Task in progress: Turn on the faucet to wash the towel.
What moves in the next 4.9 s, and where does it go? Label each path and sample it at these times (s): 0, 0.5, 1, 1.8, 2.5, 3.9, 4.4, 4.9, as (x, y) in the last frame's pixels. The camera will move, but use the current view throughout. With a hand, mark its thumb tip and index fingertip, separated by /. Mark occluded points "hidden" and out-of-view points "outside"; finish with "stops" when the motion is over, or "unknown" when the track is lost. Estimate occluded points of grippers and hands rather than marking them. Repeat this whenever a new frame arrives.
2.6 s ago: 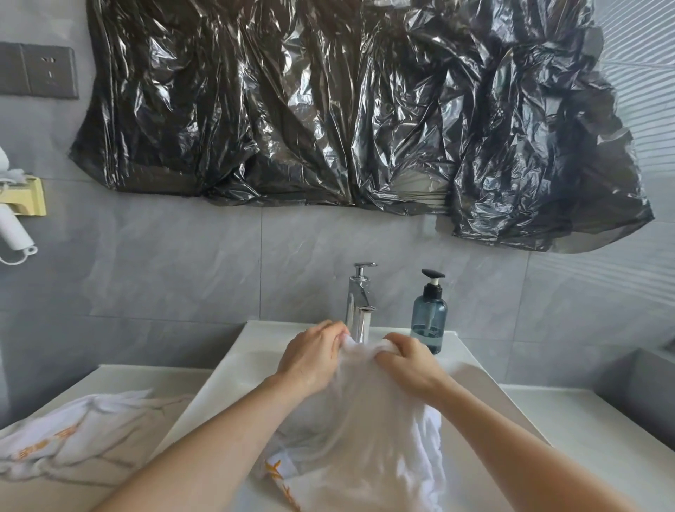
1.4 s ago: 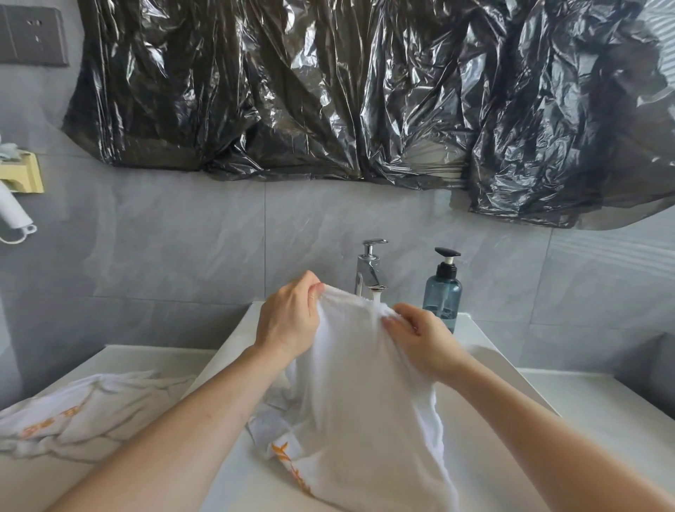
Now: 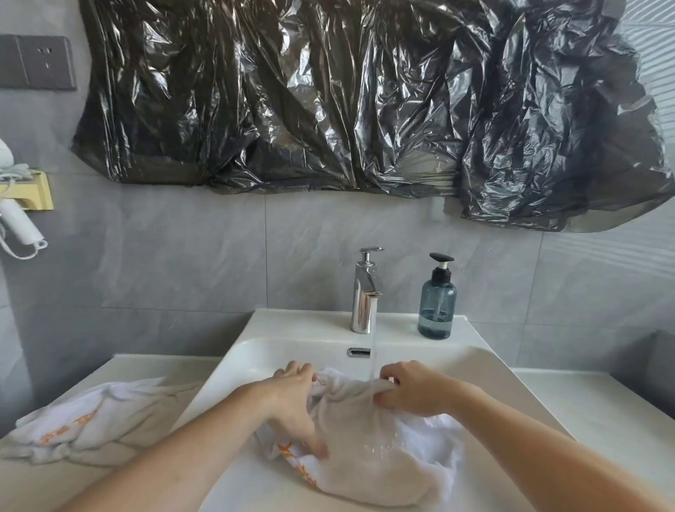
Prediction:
white towel with orange lettering: (369, 438) (375, 422) (418, 390) (419, 417) (389, 396) (384, 358) (387, 376) (393, 390)
left hand: (328, 457)/(316, 384) (308, 413)/(300, 418) (320, 295)/(322, 311) (348, 342)/(352, 356) (300, 327)/(282, 334) (357, 245)/(296, 262) (364, 315)/(357, 336) (369, 310)/(356, 335)
right hand: (375, 396)/(384, 393) (392, 340)/(421, 361) (458, 324)/(474, 354) (395, 360)/(407, 376) (403, 306)/(403, 322) (416, 247)/(437, 260) (412, 317)/(420, 331) (419, 318)/(420, 331)

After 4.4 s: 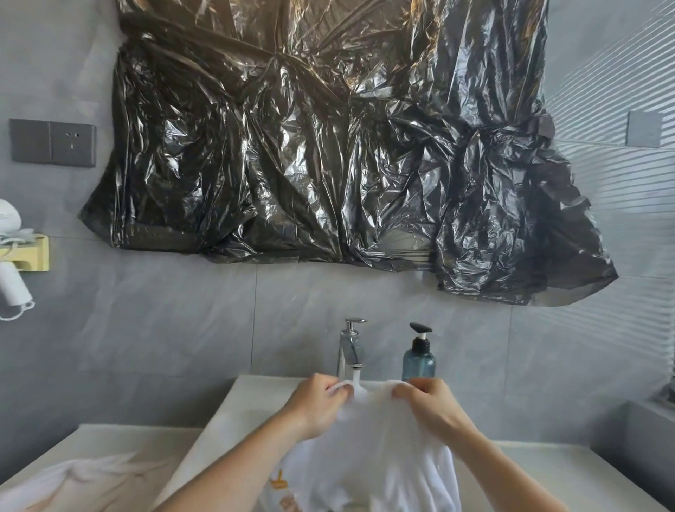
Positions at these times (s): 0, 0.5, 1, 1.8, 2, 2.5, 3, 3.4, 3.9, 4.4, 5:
white towel with orange lettering: (369, 454) (376, 470) (374, 481) (364, 475) (359, 476) (346, 473) (345, 471) (334, 457) (338, 475) (331, 457) (334, 473)
left hand: (348, 387)/(340, 410) (353, 381)/(339, 407) (365, 385)/(345, 412) (352, 415)/(353, 403) (330, 387)/(321, 403) (318, 373)/(301, 393) (347, 378)/(350, 388) (319, 359)/(293, 386) (340, 394)/(344, 409) (314, 360)/(304, 385) (328, 387)/(331, 392)
right hand: (394, 390)/(401, 405) (401, 390)/(401, 405) (395, 388)/(395, 403) (353, 388)/(365, 403) (352, 397)/(370, 416) (362, 391)/(381, 402) (356, 387)/(358, 390) (359, 389)/(378, 405) (347, 390)/(366, 405) (366, 395)/(352, 390) (344, 409)/(349, 401)

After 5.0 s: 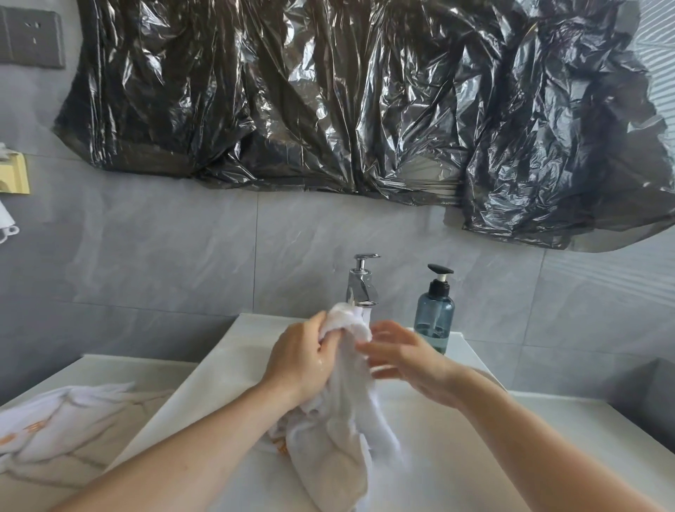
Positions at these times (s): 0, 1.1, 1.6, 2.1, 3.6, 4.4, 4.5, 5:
white towel with orange lettering: (337, 412) (353, 415) (323, 393) (359, 408) (368, 412) (365, 389) (367, 389) (333, 392)
left hand: (333, 324)/(337, 331) (380, 391)/(385, 331) (324, 306)/(328, 330) (360, 365)/(353, 311) (355, 379)/(362, 346) (336, 379)/(339, 344) (361, 384)/(353, 335) (314, 312)/(324, 330)
right hand: (352, 348)/(357, 341) (366, 318)/(359, 329) (334, 383)/(339, 384) (374, 320)/(359, 331) (371, 351)/(355, 361) (370, 341)/(363, 336) (366, 344)/(359, 343) (347, 378)/(352, 383)

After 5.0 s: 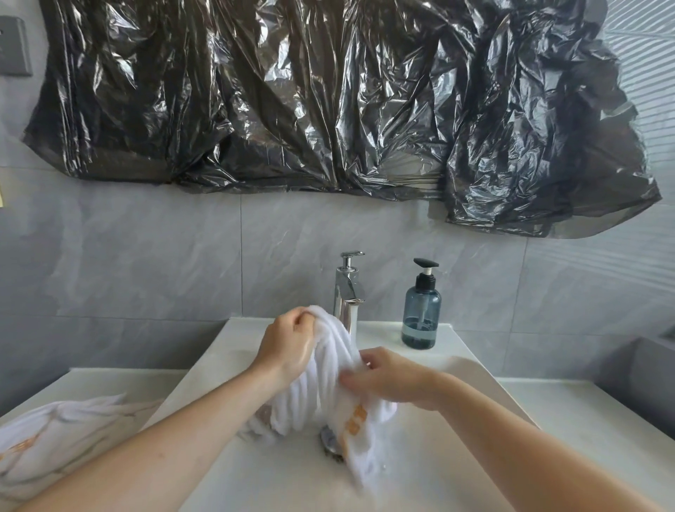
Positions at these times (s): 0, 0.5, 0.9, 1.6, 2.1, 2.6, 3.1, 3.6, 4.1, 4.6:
white towel with orange lettering: (325, 391) (349, 365) (352, 365) (350, 362) (368, 369) (358, 369) (365, 388) (374, 411) (356, 353) (350, 363)
left hand: (303, 313)/(314, 330) (347, 349)/(343, 353) (315, 367)/(315, 365) (323, 311)/(326, 306) (355, 370)/(364, 339) (324, 333)/(328, 327) (343, 406)/(359, 326) (331, 373)/(340, 351) (336, 346)/(321, 321) (314, 359)/(326, 341)
right hand: (338, 376)/(344, 381) (372, 319)/(360, 314) (368, 330)/(360, 336) (369, 348)/(363, 353) (369, 335)/(357, 337) (343, 368)/(337, 341) (346, 375)/(347, 369) (350, 396)/(351, 379) (360, 343)/(354, 341) (358, 331)/(364, 352)

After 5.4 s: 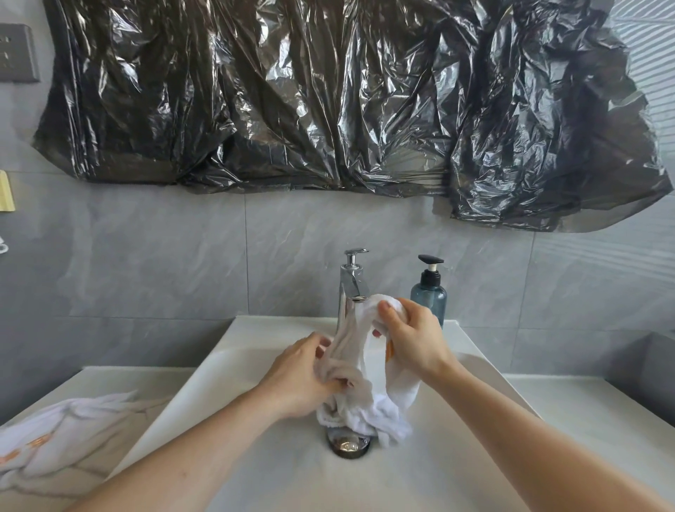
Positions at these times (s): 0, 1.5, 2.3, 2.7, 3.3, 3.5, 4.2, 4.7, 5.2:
white towel with orange lettering: (364, 378) (362, 393) (365, 409) (380, 401) (361, 383) (368, 391) (371, 398) (365, 426) (363, 396)
left hand: (343, 383)/(333, 357) (331, 312)/(358, 338) (373, 328)/(377, 354) (390, 431)/(377, 399) (348, 309)/(369, 335) (352, 322)/(369, 342) (364, 313)/(364, 354) (322, 455)/(315, 405) (336, 357)/(313, 362)
right hand: (383, 301)/(377, 317) (354, 326)/(355, 337) (381, 315)/(379, 334) (394, 328)/(397, 332) (361, 320)/(365, 327) (383, 314)/(375, 331) (381, 326)/(387, 340) (370, 405)/(380, 383) (396, 328)/(389, 361)

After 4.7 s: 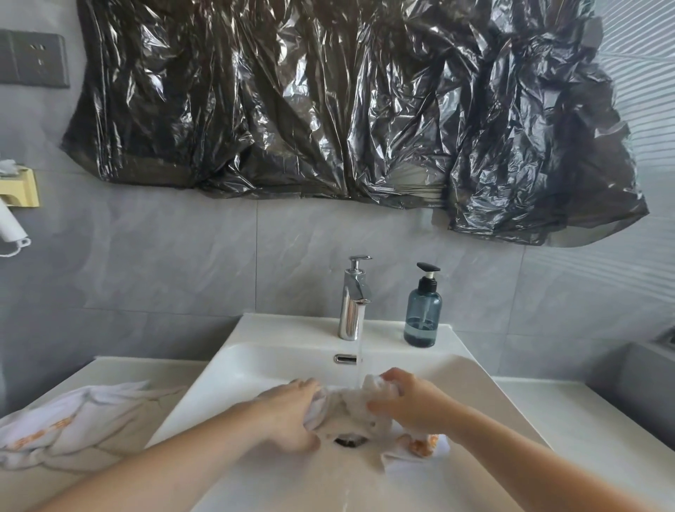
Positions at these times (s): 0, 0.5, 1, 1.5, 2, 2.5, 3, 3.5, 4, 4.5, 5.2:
white towel with orange lettering: (364, 417) (363, 390) (358, 379) (365, 387) (369, 390) (371, 395) (371, 393) (372, 389) (378, 392) (366, 405) (366, 396)
left hand: (324, 441)/(318, 398) (341, 353)/(319, 358) (330, 353)/(326, 338) (375, 327)/(367, 322) (345, 359)/(344, 356) (347, 343)/(341, 352) (355, 326)/(355, 315) (355, 319)/(340, 340) (369, 361)/(365, 363) (361, 338)/(350, 349) (351, 336)/(339, 354)
right hand: (369, 398)/(378, 379) (395, 329)/(388, 359) (432, 314)/(419, 335) (371, 363)/(368, 341) (388, 337)/(387, 339) (390, 347)/(396, 345) (376, 338)/(376, 330) (364, 321)/(372, 340) (392, 306)/(387, 333) (357, 357)/(358, 375) (372, 354)/(373, 355)

